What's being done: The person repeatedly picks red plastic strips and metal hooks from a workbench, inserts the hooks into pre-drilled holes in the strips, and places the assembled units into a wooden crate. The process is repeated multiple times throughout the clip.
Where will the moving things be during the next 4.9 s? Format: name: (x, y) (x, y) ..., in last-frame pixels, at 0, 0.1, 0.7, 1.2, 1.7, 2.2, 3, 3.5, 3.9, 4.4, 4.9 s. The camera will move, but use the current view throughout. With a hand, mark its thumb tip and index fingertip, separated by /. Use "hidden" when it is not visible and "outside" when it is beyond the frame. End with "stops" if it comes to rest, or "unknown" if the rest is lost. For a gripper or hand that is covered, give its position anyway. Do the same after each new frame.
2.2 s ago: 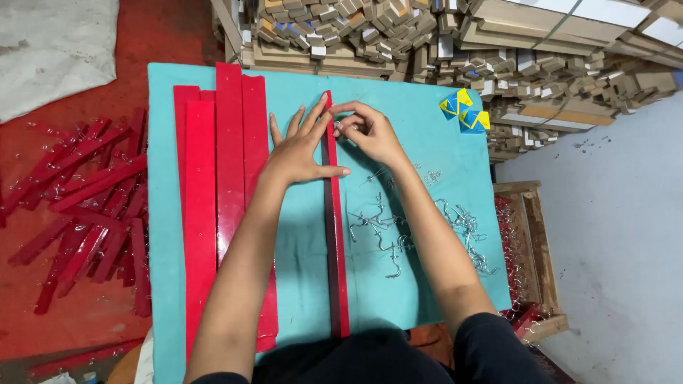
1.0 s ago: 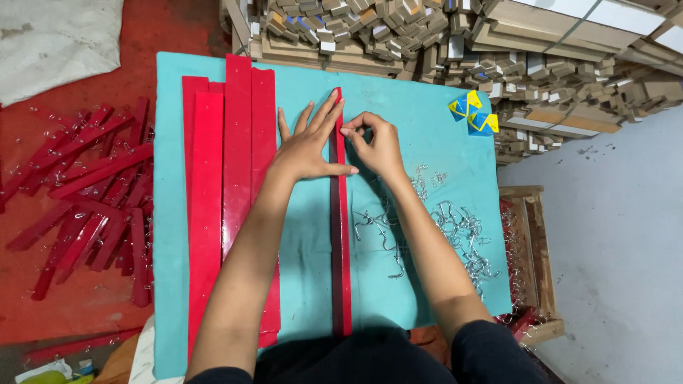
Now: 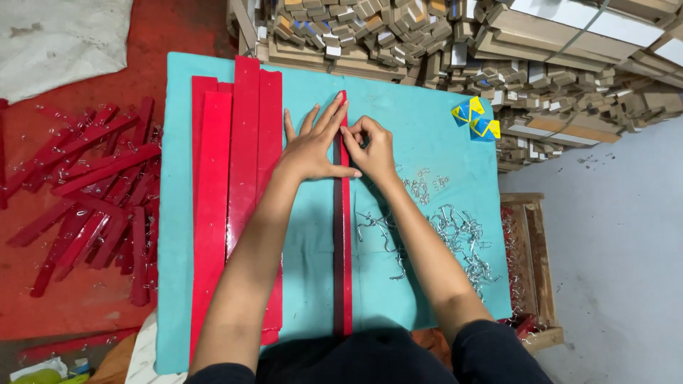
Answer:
red strip with drilled holes: (343, 213) (342, 213) (342, 212) (342, 212) (341, 212) (342, 214) (341, 214) (341, 214) (340, 213) (341, 212) (345, 192)
plain red strip: (269, 166) (269, 166) (269, 166) (269, 166) (269, 166) (269, 166) (269, 166) (269, 166) (269, 166) (269, 166) (285, 208)
left hand: (357, 177)/(348, 102) (357, 177)/(347, 101) (356, 178)/(346, 103) (356, 178)/(346, 103) (356, 179)/(346, 103) (355, 177)/(347, 102) (355, 178)/(345, 101) (354, 179)/(347, 103) (356, 179)/(344, 103) (355, 174)/(347, 101) (369, 156)/(353, 98)
right hand: (342, 130)/(348, 135) (342, 134)/(346, 131) (342, 137)/(343, 120) (343, 138)/(346, 130) (340, 133)/(349, 133) (340, 133)/(349, 137) (345, 135)/(342, 130) (340, 131)/(350, 137) (338, 137)/(337, 128) (350, 137)/(350, 113) (364, 156)/(373, 156)

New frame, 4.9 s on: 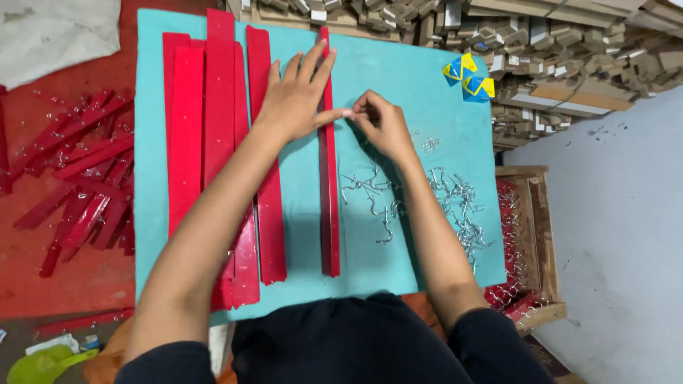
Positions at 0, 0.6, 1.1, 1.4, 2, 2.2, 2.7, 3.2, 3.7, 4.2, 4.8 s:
red strip with drilled holes: (328, 153) (330, 143) stops
plain red strip: (268, 173) (269, 140) stops
small metal screw eye: (353, 112) (339, 222) stops
left hand: (351, 114)/(332, 50) (352, 266)/(339, 194) (346, 266)/(337, 193) (339, 264)/(336, 192) (347, 267)/(335, 193) (346, 268)/(335, 193) (345, 270)/(334, 193) (346, 270)/(334, 192) (348, 272)/(335, 193) stops
right hand: (347, 115)/(357, 115) (340, 227)/(339, 222) (340, 225)/(340, 222) (337, 229)/(338, 229) (333, 226)/(339, 228) (332, 228)/(341, 233) (328, 226)/(338, 231) (336, 225)/(336, 227) (327, 227)/(337, 230) (340, 225)/(338, 226) (341, 228)/(334, 227)

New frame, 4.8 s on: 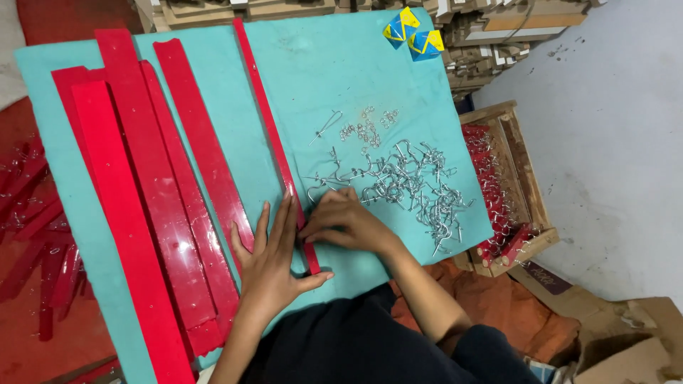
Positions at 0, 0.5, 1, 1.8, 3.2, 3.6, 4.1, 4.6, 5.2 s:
red strip with drilled holes: (274, 146) (276, 149) (275, 152) (276, 148) (257, 161) stops
metal wire hook: hidden hidden hidden hidden (308, 210) (299, 212) (296, 218) (284, 220) (273, 225)
left hand: (335, 276)/(295, 204) (333, 276)/(293, 207) (326, 277)/(292, 204) (334, 277)/(293, 204) (304, 283)/(267, 224) (304, 283)/(268, 223) (303, 279)/(267, 222) (306, 281)/(260, 219) (308, 284)/(256, 221)
right hand: (309, 239)/(302, 239) (301, 242)/(305, 237) (297, 236)/(311, 240) (310, 239)/(299, 229) (294, 216)/(299, 213) (287, 216)/(291, 215) (283, 219)/(292, 219) (280, 220)/(281, 224) (276, 223)/(282, 227)

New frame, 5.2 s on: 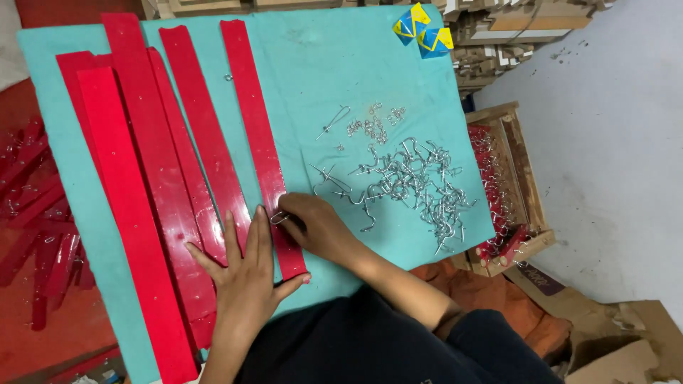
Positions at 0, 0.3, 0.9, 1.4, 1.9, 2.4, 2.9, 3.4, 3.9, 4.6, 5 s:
red strip with drilled holes: (263, 149) (262, 152) (277, 156) (277, 157) (277, 157) (276, 164) (276, 165) (285, 163) (289, 160) stops
metal wire hook: (279, 218) (296, 223) stops
metal wire hook: hidden hidden (329, 158) (299, 158) (297, 157) (268, 150) (269, 149) (291, 156) stops
metal wire hook: hidden hidden hidden hidden hidden hidden hidden hidden (321, 182) (304, 104) (297, 93)
left hand: (312, 278)/(262, 214) (315, 280)/(268, 217) (317, 277)/(279, 220) (317, 278)/(278, 219) (317, 277)/(277, 217) (318, 277)/(275, 219) (319, 302)/(279, 225) (329, 292)/(295, 228) (329, 289)/(301, 230) (331, 289)/(295, 218) (332, 286)/(293, 219)
right hand: (282, 216)/(288, 221) (349, 173)/(354, 156) (321, 162)/(327, 160) (296, 161)/(301, 162) (297, 162)/(299, 164) (300, 160)/(293, 166) (287, 154)/(291, 161) (378, 137)/(374, 132) (322, 187)/(318, 181) (304, 96)/(308, 111) (300, 90)/(298, 97)

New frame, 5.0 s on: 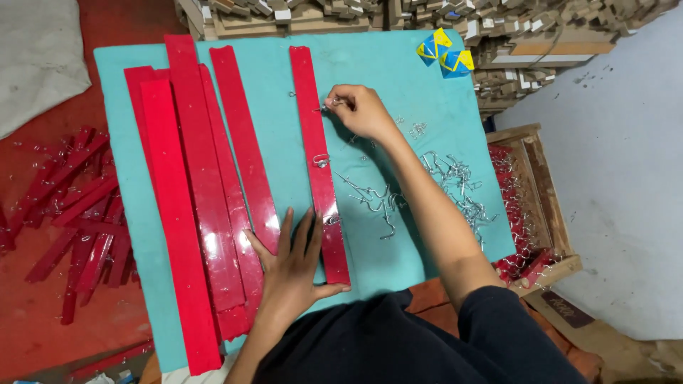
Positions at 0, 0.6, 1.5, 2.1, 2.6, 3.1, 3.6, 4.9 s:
metal wire hook: (329, 106) (309, 101) stops
metal wire hook: hidden hidden (425, 117) (317, 50) (311, 52) (296, 47) (293, 52) (304, 50)
right hand: (331, 104)/(328, 110) (319, 103)/(318, 114) (418, 123)/(426, 126) (317, 48)/(321, 56) (310, 48)/(319, 58) (305, 49)/(307, 57) (303, 51)/(311, 62) (374, 224)/(383, 222)

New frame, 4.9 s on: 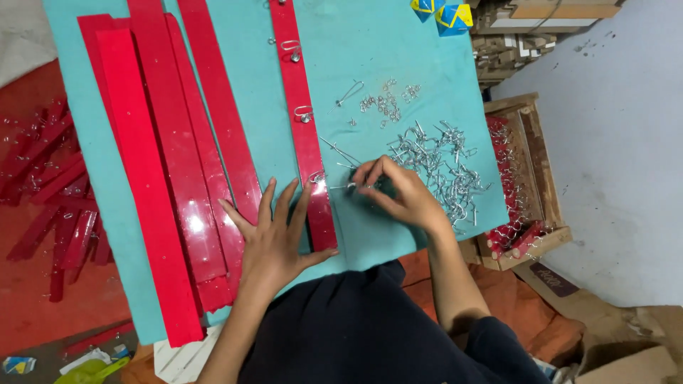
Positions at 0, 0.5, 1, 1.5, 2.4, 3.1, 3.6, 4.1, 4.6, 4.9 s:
red strip with drilled holes: (304, 119) (302, 120) (301, 121) (302, 120) (309, 120) (303, 140) (481, 184) (570, 205) (538, 223) (543, 225)
metal wire hook: (316, 178) (316, 178) (316, 178) (316, 178) (316, 178) (300, 243) hidden hidden hidden hidden
metal wire hook: (303, 114) (303, 114) (303, 114) (303, 114) (303, 114) (291, 161) hidden hidden hidden hidden
metal wire hook: (291, 50) (291, 50) (291, 50) (291, 50) (291, 50) (308, 94) hidden hidden hidden hidden
metal wire hook: (280, 2) (280, 2) (280, 2) (280, 2) (280, 2) (308, 35) hidden hidden hidden hidden
metal wire hook: (350, 186) (339, 232) (339, 232) (341, 232) hidden hidden hidden hidden hidden hidden
left hand: (339, 251)/(309, 184) (338, 248)/(311, 182) (337, 247)/(310, 183) (338, 248)/(311, 183) (314, 239)/(313, 187) (325, 257)/(291, 191) unknown
right hand: (363, 190)/(373, 188) (347, 236)/(341, 233) (346, 236)/(342, 236) (348, 237)/(345, 236) (322, 235)/(319, 243) (372, 237)/(353, 191) (537, 213)/(516, 186) (545, 216)/(548, 208) (526, 227)/(522, 225) (528, 229)/(534, 225)

